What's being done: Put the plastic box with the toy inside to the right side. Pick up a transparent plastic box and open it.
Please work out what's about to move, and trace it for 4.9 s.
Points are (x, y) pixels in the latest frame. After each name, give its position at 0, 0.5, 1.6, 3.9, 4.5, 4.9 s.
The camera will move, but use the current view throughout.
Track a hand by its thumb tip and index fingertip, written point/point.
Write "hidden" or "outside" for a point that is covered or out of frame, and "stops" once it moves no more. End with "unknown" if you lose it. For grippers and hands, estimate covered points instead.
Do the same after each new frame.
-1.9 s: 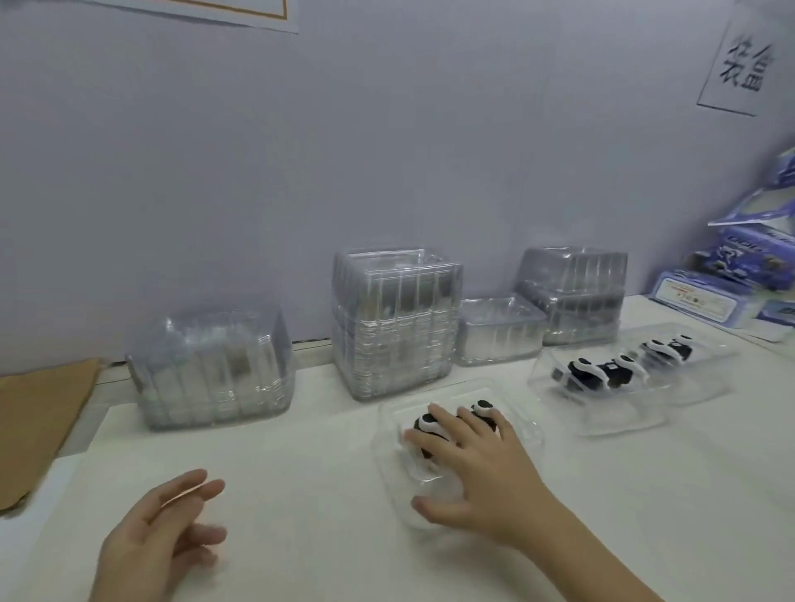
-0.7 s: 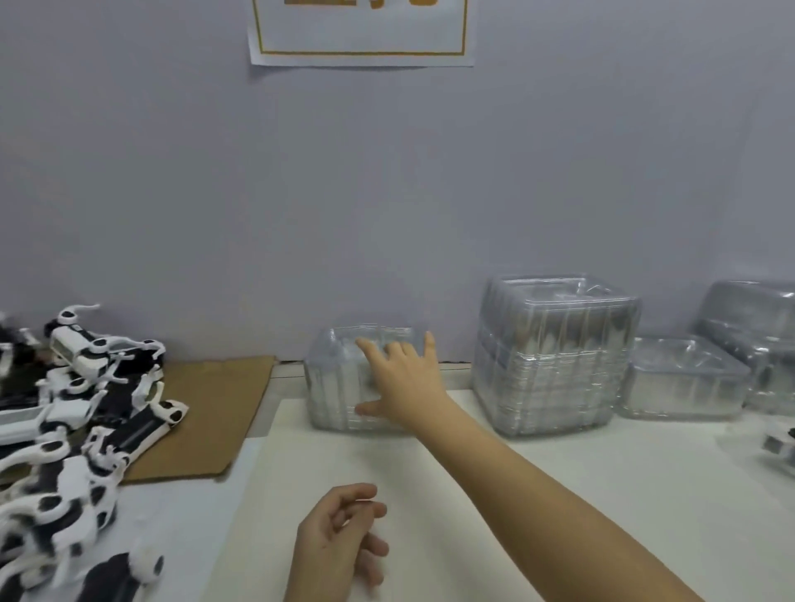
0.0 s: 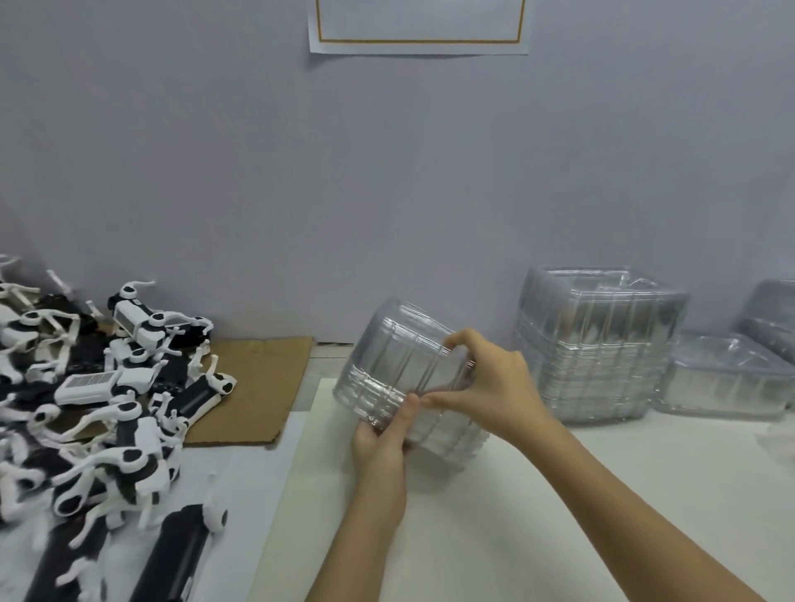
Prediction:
left hand: (415, 396)/(409, 390) (403, 399)/(400, 411) (412, 420)/(408, 424) unknown
right hand: (415, 399)/(440, 346) (407, 399)/(420, 338) (420, 410)/(428, 343) unknown

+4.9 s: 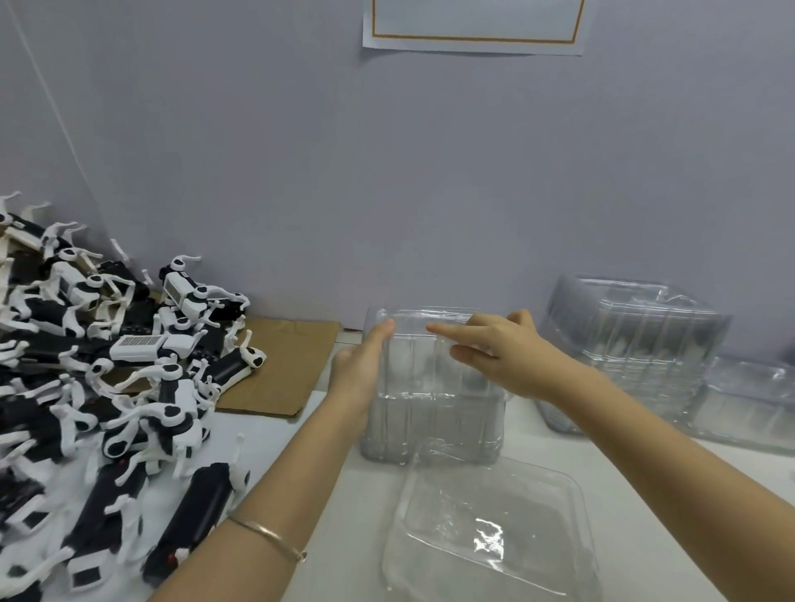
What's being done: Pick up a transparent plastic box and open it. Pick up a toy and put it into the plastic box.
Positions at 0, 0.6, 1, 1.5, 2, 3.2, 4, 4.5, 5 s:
stack of clear plastic boxes: (435, 387) (456, 402) (465, 346) (471, 342) stops
clear plastic box: (492, 531) (492, 531) (492, 531) (492, 531) (492, 531) (492, 531) (504, 572) (502, 571) (496, 553)
black and white toy dog: (230, 366) (230, 366) (230, 366) (238, 357) (287, 338) (525, 369) (553, 463) (499, 509) (482, 515)
left hand: (391, 317)/(388, 339) (424, 336)/(396, 376) (432, 307)/(428, 327) (249, 347)/(226, 324) (293, 340)/(273, 317) (438, 484)/(431, 383) outside/(425, 450) outside/(422, 453) outside/(415, 448)
right hand: (451, 340)/(425, 318) (464, 403)/(465, 320) (478, 364)/(492, 287) (508, 370)/(526, 295) unknown

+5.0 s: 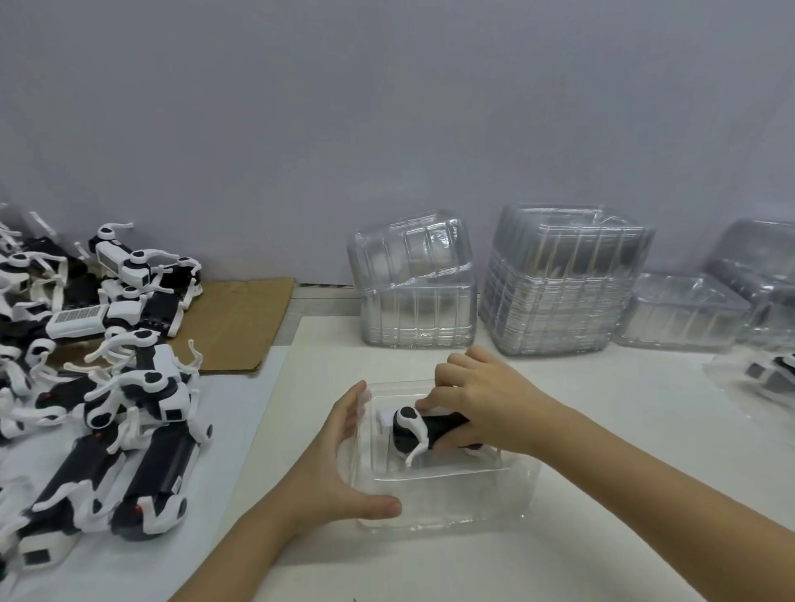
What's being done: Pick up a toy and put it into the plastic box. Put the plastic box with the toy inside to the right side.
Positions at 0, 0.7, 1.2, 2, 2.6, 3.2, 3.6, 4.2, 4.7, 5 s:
clear plastic box: (445, 457) (435, 295) (418, 306) (395, 298) (394, 311) (508, 415) (705, 409) (686, 363) stops
black and white toy dog: (437, 432) (441, 288) (435, 290) (415, 294) (409, 298) (506, 394) (706, 384) (700, 351) stops
left hand: (404, 514)/(370, 381) (407, 308)/(340, 236) (285, 268)/(284, 232) (355, 324)/(355, 284) (361, 342)/(337, 300) (404, 392)/(420, 396) (395, 398)/(422, 398) (396, 397)/(410, 393) (393, 398)/(405, 392) (380, 331)/(378, 324)
right hand: (434, 453)/(419, 409) (462, 317)/(512, 243) (467, 316)/(465, 284) (446, 321)/(469, 289) (397, 348)/(399, 298) (470, 383)/(492, 333) (629, 452)/(612, 394) (633, 365)/(629, 321) (414, 289)/(400, 225) (391, 283)/(424, 221)

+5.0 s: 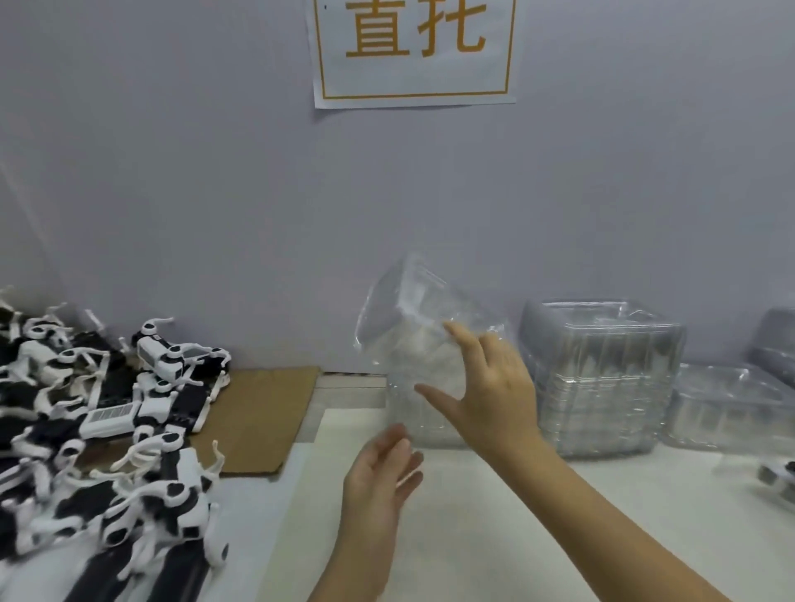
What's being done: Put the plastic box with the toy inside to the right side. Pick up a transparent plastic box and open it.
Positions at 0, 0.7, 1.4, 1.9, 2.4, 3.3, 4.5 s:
clear plastic box: (429, 323) (448, 429) (446, 429) (454, 423) (445, 457) hidden (454, 570)
left hand: (407, 440)/(404, 430) (425, 430)/(429, 415) (414, 427)/(421, 428) (421, 426)/(422, 426) (401, 433)/(421, 435) (283, 387)/(294, 376) (408, 390)/(405, 365)
right hand: (417, 387)/(449, 327) (422, 469)/(477, 369) (440, 464)/(484, 363) (469, 435)/(503, 368) (421, 501)/(481, 388) (547, 508)/(561, 448) (481, 399)/(466, 352)

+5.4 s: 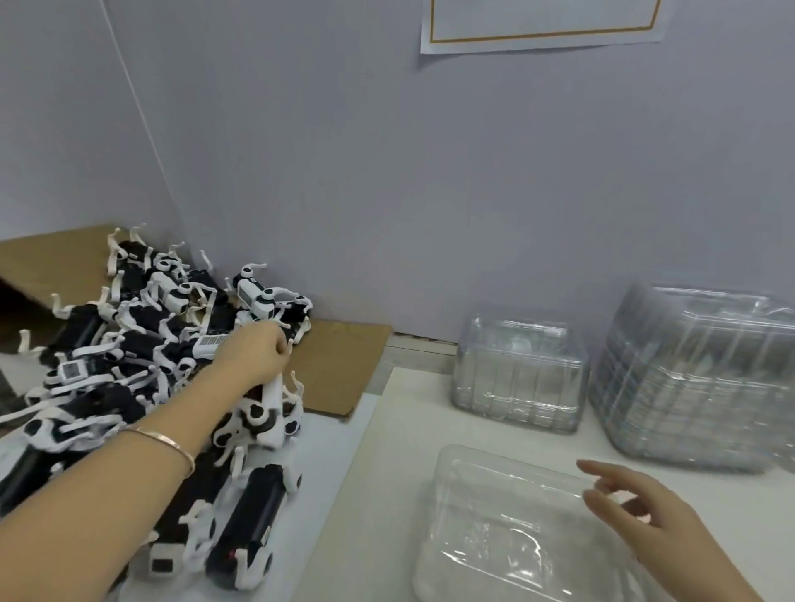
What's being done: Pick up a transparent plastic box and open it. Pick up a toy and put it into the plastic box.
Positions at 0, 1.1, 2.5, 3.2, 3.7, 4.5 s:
clear plastic box: (528, 534) (528, 534) (511, 548) (526, 430) (527, 428) (588, 490)
black and white toy dog: (263, 403) (575, 400) (500, 511) (526, 417) (524, 414) (590, 479)
left hand: (277, 353)/(284, 364) (529, 404)/(525, 371) (472, 594)/(455, 433) (509, 432)/(461, 355) (514, 447)/(460, 349) (556, 537)/(520, 442)
right hand: (579, 501)/(569, 474) (532, 404)/(581, 370) (498, 501)/(479, 466) (576, 447)/(632, 374) (584, 454)/(646, 372) (663, 468)/(678, 416)

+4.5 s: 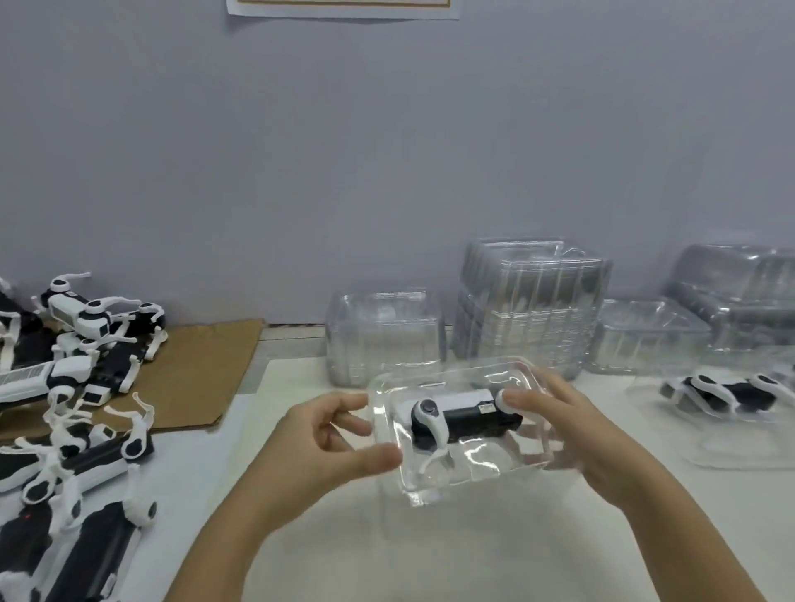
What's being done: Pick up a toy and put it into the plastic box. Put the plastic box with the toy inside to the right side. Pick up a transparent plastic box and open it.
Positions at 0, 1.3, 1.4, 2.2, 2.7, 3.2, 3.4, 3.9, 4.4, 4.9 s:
clear plastic box: (462, 428) (725, 442) (682, 416) (682, 416) (682, 416) (682, 416) (682, 416) (682, 416) (682, 416) hidden
black and white toy dog: (462, 418) (710, 407) (708, 411) (708, 411) (708, 411) (708, 411) (708, 411) (708, 411) hidden hidden
left hand: (397, 478)/(378, 402) (780, 428)/(658, 358) (685, 412)/(624, 361) (357, 375)/(352, 370) (377, 355)/(362, 353) (380, 360)/(359, 348) (386, 364)/(366, 345) (380, 370)/(370, 355) (365, 384)/(282, 355) unknown
right hand: (490, 393)/(502, 348) outside outside (398, 355)/(386, 311) (379, 364)/(401, 321) (396, 353)/(413, 311) (397, 344)/(399, 313) (402, 348)/(401, 323) (465, 304)/(475, 258) unknown

